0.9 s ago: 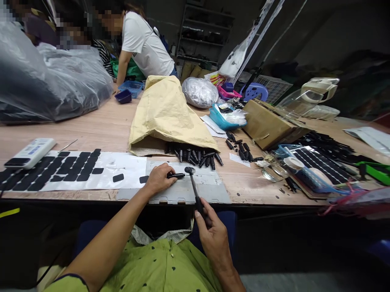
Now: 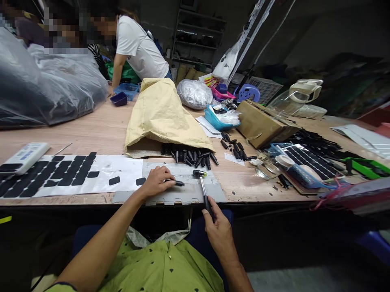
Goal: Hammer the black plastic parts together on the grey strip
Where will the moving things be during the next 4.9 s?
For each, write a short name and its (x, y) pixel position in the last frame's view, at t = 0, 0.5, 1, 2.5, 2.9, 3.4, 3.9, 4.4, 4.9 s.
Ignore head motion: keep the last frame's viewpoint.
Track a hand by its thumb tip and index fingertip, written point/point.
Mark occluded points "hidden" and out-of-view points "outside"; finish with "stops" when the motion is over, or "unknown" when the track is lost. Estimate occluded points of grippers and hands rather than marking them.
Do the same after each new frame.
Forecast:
small mallet with black handle and yellow tip: (205, 197) (205, 196) (205, 196) (205, 198) (198, 192) (188, 197) (191, 195) (215, 193) (216, 193)
black plastic part: hidden hidden (176, 155) (172, 177) (173, 177) (173, 177) (172, 176) (172, 175) hidden
left hand: (174, 184)/(175, 185) (175, 200)/(176, 194) (176, 160)/(176, 155) (172, 179)/(171, 175) (171, 179)/(172, 175) (171, 178)/(173, 175) (172, 178)/(173, 175) (171, 177)/(173, 174) (167, 220)/(172, 217)
right hand: (205, 209)/(207, 196) (205, 209)/(207, 196) (206, 210)/(207, 195) (206, 207)/(207, 198) (202, 205)/(202, 195) (193, 209)/(191, 197) (195, 207)/(195, 195) (216, 207)/(216, 195) (217, 206)/(216, 195)

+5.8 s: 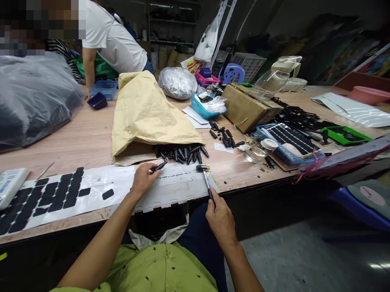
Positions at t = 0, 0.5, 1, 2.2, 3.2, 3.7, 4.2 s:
small mallet with black handle and yellow tip: (209, 189) (209, 189) (196, 194) (182, 199) (188, 199) (202, 194) (206, 193)
black plastic part: (159, 167) (172, 177) (171, 177) (171, 177) (171, 178) (173, 184) hidden
left hand: (159, 170)/(159, 167) (170, 180)/(169, 175) (169, 180)/(166, 181) (171, 180)/(169, 181) (170, 181)/(171, 178) (171, 189)/(172, 186) (166, 205)/(168, 199)
right hand: (212, 201)/(210, 188) (212, 200)/(210, 188) (195, 209)/(196, 193) (187, 212)/(184, 195) (191, 213)/(190, 196) (202, 205)/(203, 192) (207, 204)/(208, 191)

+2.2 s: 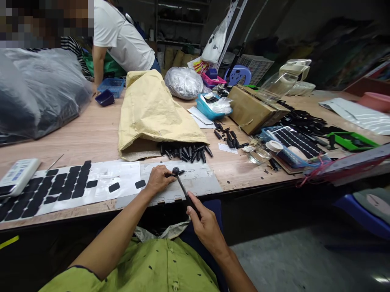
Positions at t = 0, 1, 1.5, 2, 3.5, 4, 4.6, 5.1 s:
small mallet with black handle and yellow tip: (186, 195) (192, 195) (205, 191) (209, 191) (209, 192) (202, 192) (191, 195) (191, 195)
left hand: (175, 177)/(173, 177) (174, 178)/(175, 175) (175, 185)/(176, 182) (170, 200)/(172, 195) (175, 173)/(176, 174) (176, 175)/(177, 174) (176, 177)/(178, 174) (175, 178)/(178, 174)
right hand: (190, 208)/(188, 191) (194, 209)/(194, 192) (205, 202)/(206, 190) (210, 202)/(211, 189) (210, 202)/(211, 189) (203, 205)/(205, 191) (195, 209)/(193, 194) (194, 209)/(192, 194)

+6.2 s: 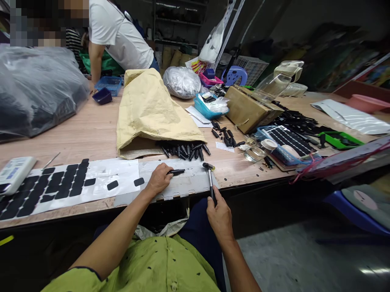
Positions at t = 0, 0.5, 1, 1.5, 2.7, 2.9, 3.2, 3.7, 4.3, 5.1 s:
black plastic part: (176, 172) (176, 176) (166, 215) (168, 212) (173, 220) (174, 223) (173, 219) (169, 215) (170, 216) (168, 209)
left hand: (171, 174)/(175, 172) (171, 175)/(174, 178) (164, 217)/(167, 216) (165, 214)/(166, 214) (171, 225)/(173, 216) (173, 225)/(174, 219) (172, 214)/(177, 210) (171, 208)/(176, 206) (174, 208)/(176, 212) (177, 218)/(177, 206)

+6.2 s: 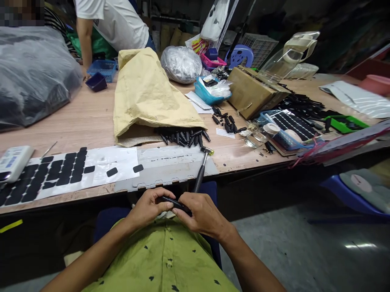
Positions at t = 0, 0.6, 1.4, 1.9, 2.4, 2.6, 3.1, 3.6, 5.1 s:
small mallet with black handle and yellow tip: (202, 170) (202, 170) (202, 170) (202, 170) (203, 169) (202, 168) (203, 168) (202, 170) (202, 177)
black plastic part: (175, 204) (170, 205) (168, 203) (176, 193) (170, 170) (171, 168) (174, 162) (171, 161) (169, 161)
left hand: (174, 207)/(177, 199) (168, 180)/(172, 186) (165, 171)/(175, 177) (173, 188)/(175, 188) (172, 167)/(171, 168) (173, 165)/(172, 167) (174, 161)/(174, 159) (169, 161)/(173, 159) (167, 159)/(172, 158)
right hand: (177, 210)/(182, 210) (167, 209)/(174, 209) (163, 206)/(169, 201) (170, 196)/(175, 199) (198, 168)/(202, 166) (199, 169)/(204, 165) (199, 169)/(205, 164) (198, 179)/(201, 170) (199, 183)/(202, 172)

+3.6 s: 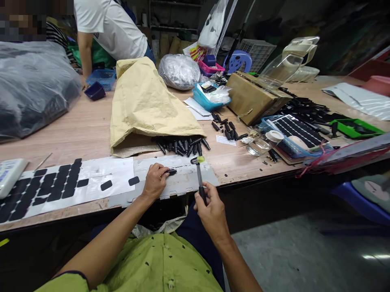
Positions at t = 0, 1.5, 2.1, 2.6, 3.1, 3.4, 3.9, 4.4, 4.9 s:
small mallet with black handle and yellow tip: (201, 185) (201, 193) (198, 198) (195, 197) (186, 198) (179, 198) (183, 197) (184, 198) (187, 197)
left hand: (167, 172)/(171, 170) (165, 170)/(170, 169) (165, 172)/(169, 170) (165, 173)/(169, 170) (166, 177)/(170, 172) (166, 177)/(170, 175) (168, 176)/(171, 181) (167, 177)/(171, 178) (166, 175)/(170, 173)
right hand: (197, 193)/(200, 183) (198, 198)/(201, 185) (194, 201)/(198, 188) (192, 201)/(195, 187) unknown

